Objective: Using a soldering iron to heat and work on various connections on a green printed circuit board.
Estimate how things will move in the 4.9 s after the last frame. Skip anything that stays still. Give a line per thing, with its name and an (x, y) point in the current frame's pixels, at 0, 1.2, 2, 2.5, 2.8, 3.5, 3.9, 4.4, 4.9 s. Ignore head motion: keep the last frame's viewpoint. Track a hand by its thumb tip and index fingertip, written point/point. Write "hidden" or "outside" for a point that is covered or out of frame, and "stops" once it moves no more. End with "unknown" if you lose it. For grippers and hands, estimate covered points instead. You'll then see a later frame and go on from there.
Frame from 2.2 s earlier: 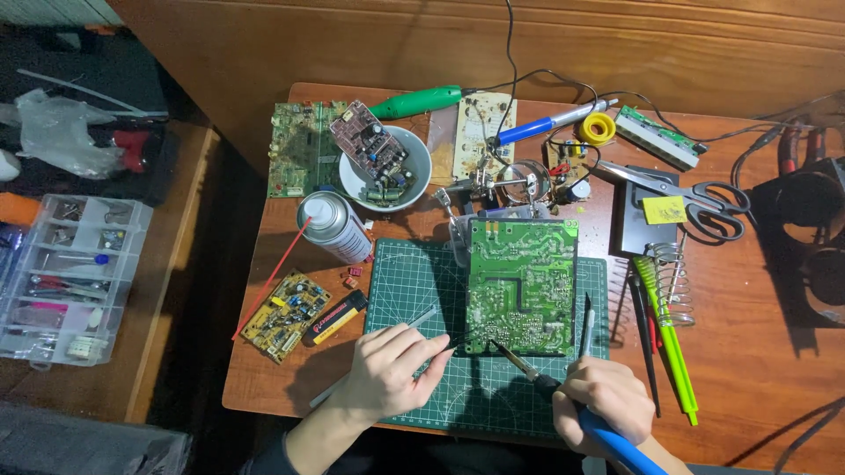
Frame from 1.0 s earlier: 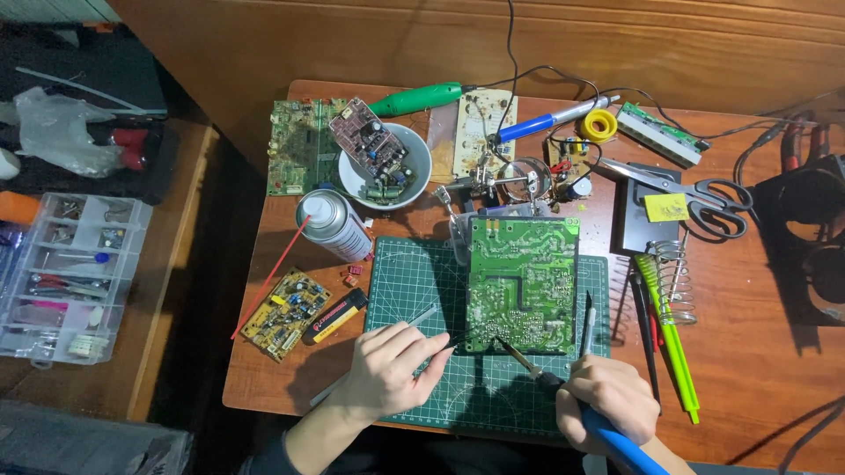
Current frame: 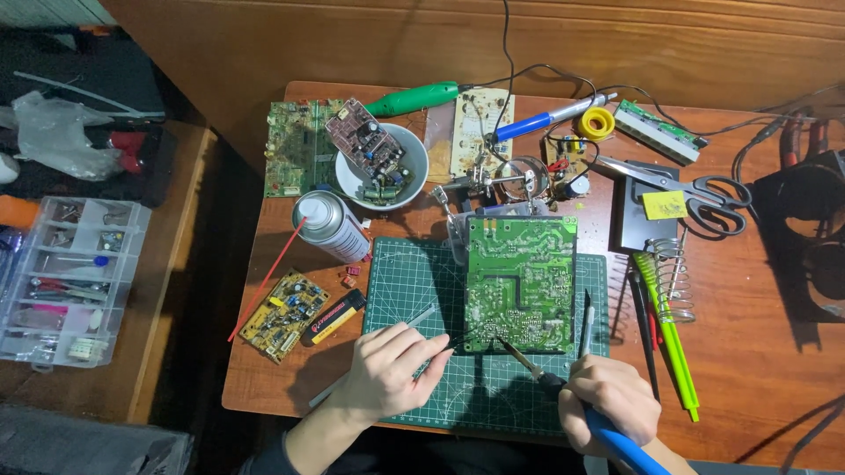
blue-handled soldering iron: (584, 409) (578, 405) (578, 402) (583, 400) (587, 404) (579, 408) (577, 407) (594, 414) (587, 427)
right hand: (562, 386)/(570, 403) (557, 380)/(563, 397) (559, 380)/(563, 393) (561, 377)/(564, 390) (567, 380)/(570, 393) (560, 384)/(564, 400) (554, 381)/(562, 399) (579, 397)/(580, 412) (576, 428)/(574, 431)

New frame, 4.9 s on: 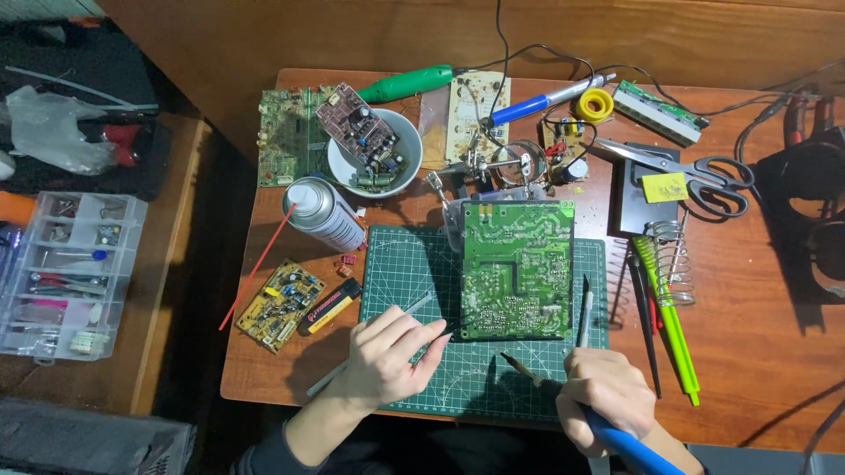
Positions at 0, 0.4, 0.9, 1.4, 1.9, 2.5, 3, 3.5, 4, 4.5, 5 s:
blue-handled soldering iron: (582, 410) (581, 409) (584, 398) (574, 393) stops
right hand: (570, 411)/(570, 415) (561, 382)/(568, 405) (566, 378)/(569, 391) (553, 371)/(557, 387) (554, 373)/(556, 389) (553, 377)/(556, 389) (551, 373)/(557, 386) (555, 370)/(561, 387) (553, 373)/(556, 386) (550, 374)/(557, 386) (557, 373)/(564, 385)

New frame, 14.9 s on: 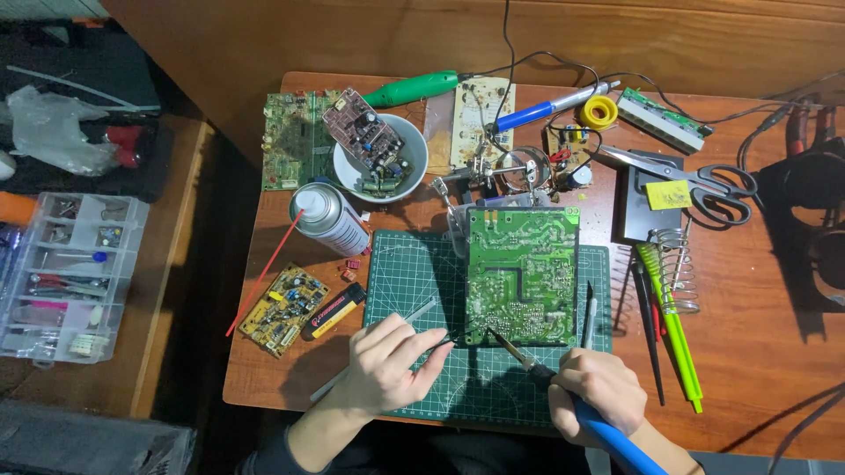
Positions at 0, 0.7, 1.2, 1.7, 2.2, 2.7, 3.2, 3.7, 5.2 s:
blue-handled soldering iron: (573, 400) (585, 403) (593, 393) (577, 406) (566, 408) stops
black tweezers: (449, 339) (449, 313) (456, 304) (458, 298) (465, 308) stops
left hand: (451, 343)/(442, 334) (452, 318)/(449, 311) (453, 313)/(449, 302) (453, 309)/(445, 302) (464, 317)/(459, 306) (469, 320)/(462, 312) stops
right hand: (551, 384)/(557, 392) (569, 386)/(561, 385) (547, 383)/(572, 373) (550, 390)/(558, 400) (537, 388)/(549, 395) stops

